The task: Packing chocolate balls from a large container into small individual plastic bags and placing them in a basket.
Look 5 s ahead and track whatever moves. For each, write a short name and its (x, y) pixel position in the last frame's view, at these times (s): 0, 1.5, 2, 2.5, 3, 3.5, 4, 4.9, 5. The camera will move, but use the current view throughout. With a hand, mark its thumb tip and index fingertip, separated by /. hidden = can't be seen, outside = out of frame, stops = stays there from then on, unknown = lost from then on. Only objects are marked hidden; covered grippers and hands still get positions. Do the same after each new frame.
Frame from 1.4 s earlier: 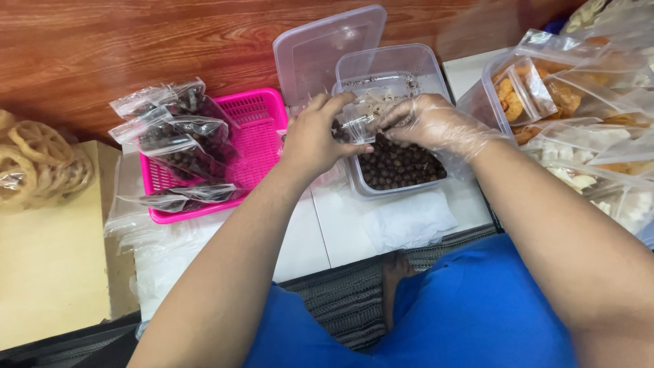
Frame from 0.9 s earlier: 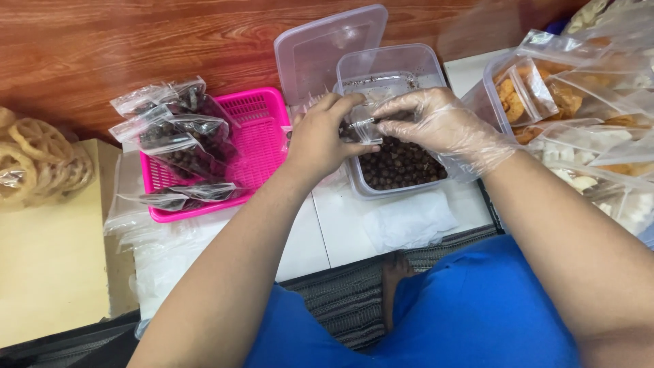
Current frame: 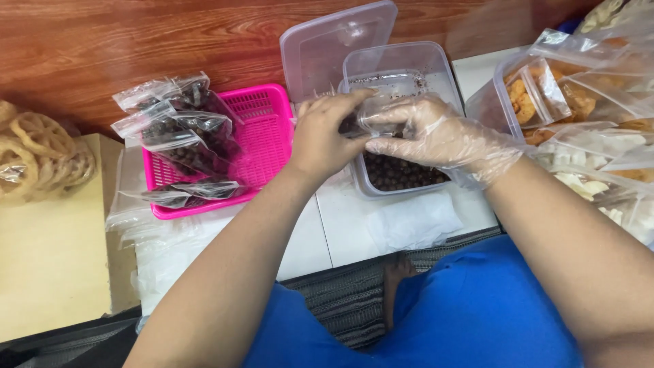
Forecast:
left hand: (375, 141)/(370, 95) (376, 140)/(360, 85) stops
right hand: (368, 141)/(362, 124) (378, 148)/(391, 142) (387, 141)/(385, 132) (389, 146)/(386, 140) (392, 101)/(388, 84) (388, 104)/(378, 60) (385, 147)/(381, 129) (377, 147)/(376, 132) (377, 147)/(375, 131)

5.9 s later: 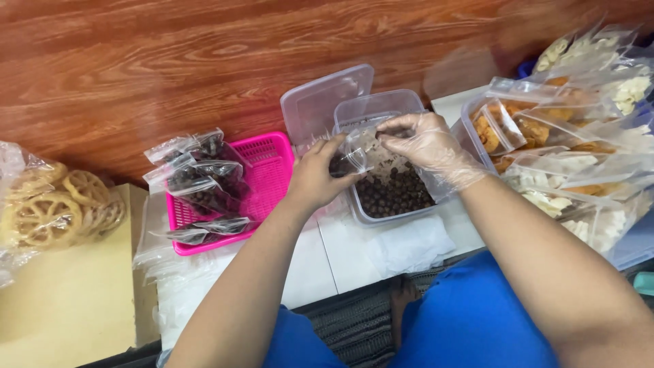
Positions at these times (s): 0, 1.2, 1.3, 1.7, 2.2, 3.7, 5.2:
right hand: (373, 140)/(374, 129) (376, 188)/(371, 163) (374, 186)/(369, 161) (368, 183)/(365, 166) (369, 180)/(371, 169) (382, 153)/(378, 144) (352, 181)/(345, 175)

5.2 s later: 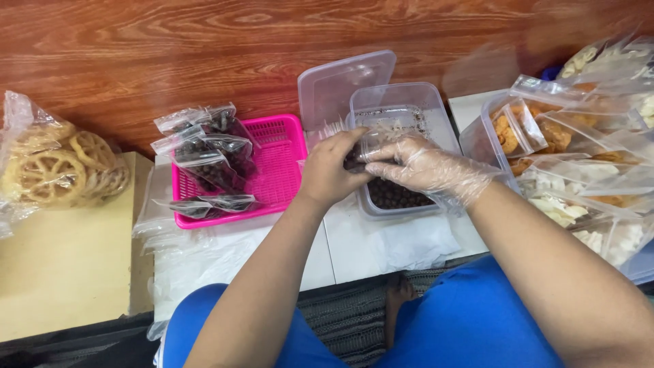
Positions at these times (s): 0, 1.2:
right hand: (368, 167)/(361, 161) (392, 174)/(388, 168)

